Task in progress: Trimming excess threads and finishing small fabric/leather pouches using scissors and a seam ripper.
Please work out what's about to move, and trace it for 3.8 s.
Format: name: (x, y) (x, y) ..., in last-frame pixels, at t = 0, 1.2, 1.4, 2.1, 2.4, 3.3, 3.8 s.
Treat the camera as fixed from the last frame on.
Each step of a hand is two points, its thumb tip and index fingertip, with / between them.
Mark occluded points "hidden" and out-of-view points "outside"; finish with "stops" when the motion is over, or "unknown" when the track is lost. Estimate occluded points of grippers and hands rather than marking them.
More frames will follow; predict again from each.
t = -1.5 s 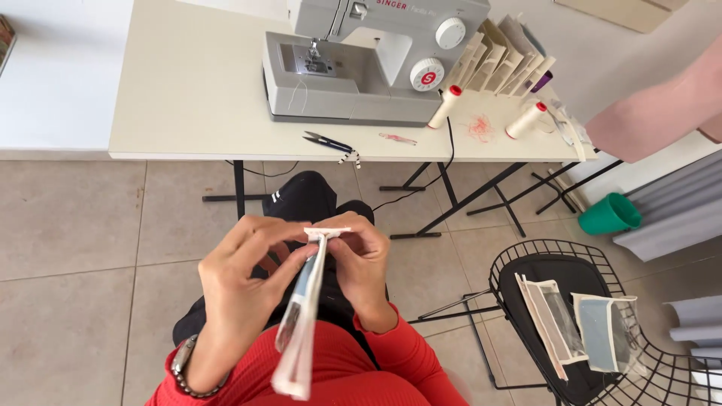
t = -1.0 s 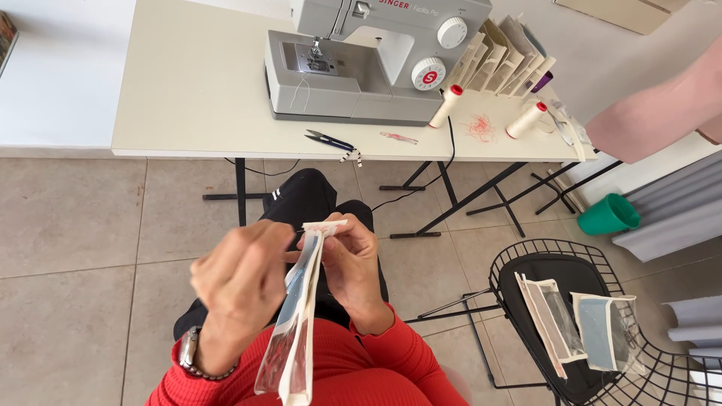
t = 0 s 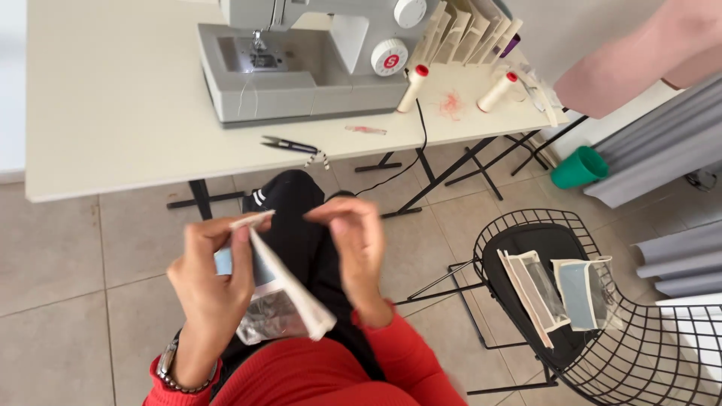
blue fabric and clear plastic pouch: (269, 288) (394, 329) (404, 315) (402, 299) (400, 301) (384, 299) (384, 300)
dark thread snips: (290, 145) (425, 282) (430, 275) (493, 306) (519, 319) stops
left hand: (245, 222)/(242, 214) (403, 280)/(410, 273) (412, 272)/(419, 266) (411, 261)/(416, 250) (414, 261)/(414, 246) (400, 248)/(395, 237) (400, 248)/(395, 236)
right hand: (338, 214)/(332, 205) (407, 292)/(417, 287) (412, 285)/(420, 280) (469, 326)/(473, 324) (480, 315)/(470, 292) (479, 315)/(459, 299) (477, 312)/(458, 306)

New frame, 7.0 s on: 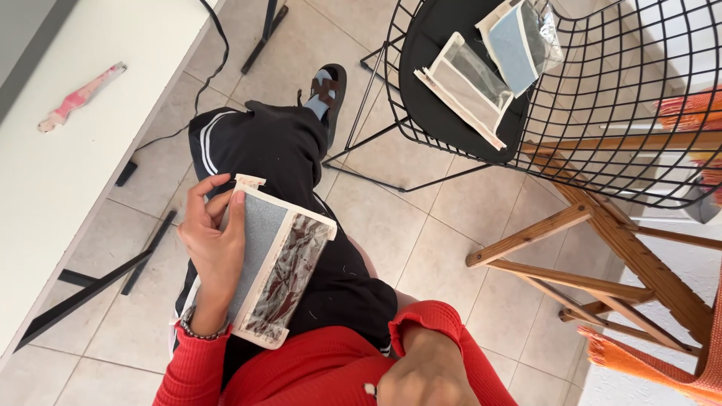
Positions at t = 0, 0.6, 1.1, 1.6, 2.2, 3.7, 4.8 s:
blue fabric and clear plastic pouch: (272, 262) (270, 266) (268, 264) (265, 266) (264, 266) (263, 264) (289, 257)
dark thread snips: hidden (422, 236) (421, 244) (419, 248) (420, 250) (419, 254) (384, 219)
left hand: (240, 192)/(227, 181) (233, 201)/(223, 187) (230, 199)/(220, 185) (235, 194)/(222, 185) (235, 193)/(222, 185) (233, 193)/(221, 185) (169, 240)/(244, 181)

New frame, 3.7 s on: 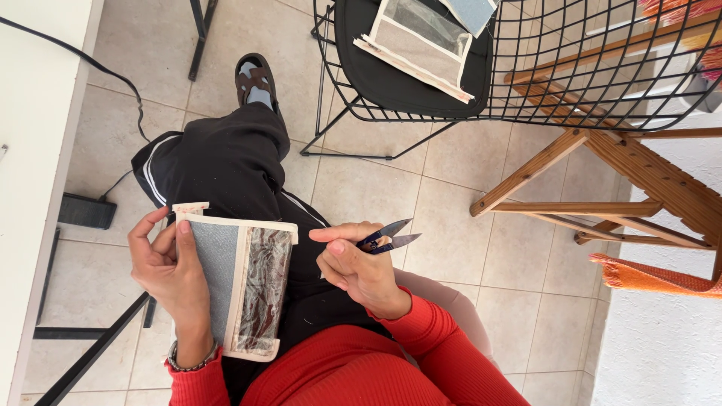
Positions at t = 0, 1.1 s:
dark thread snips: (384, 239) (340, 211)
left hand: (182, 220)/(167, 214) (100, 298)/(170, 212)
right hand: (334, 243)/(313, 234) (329, 202)/(284, 210)

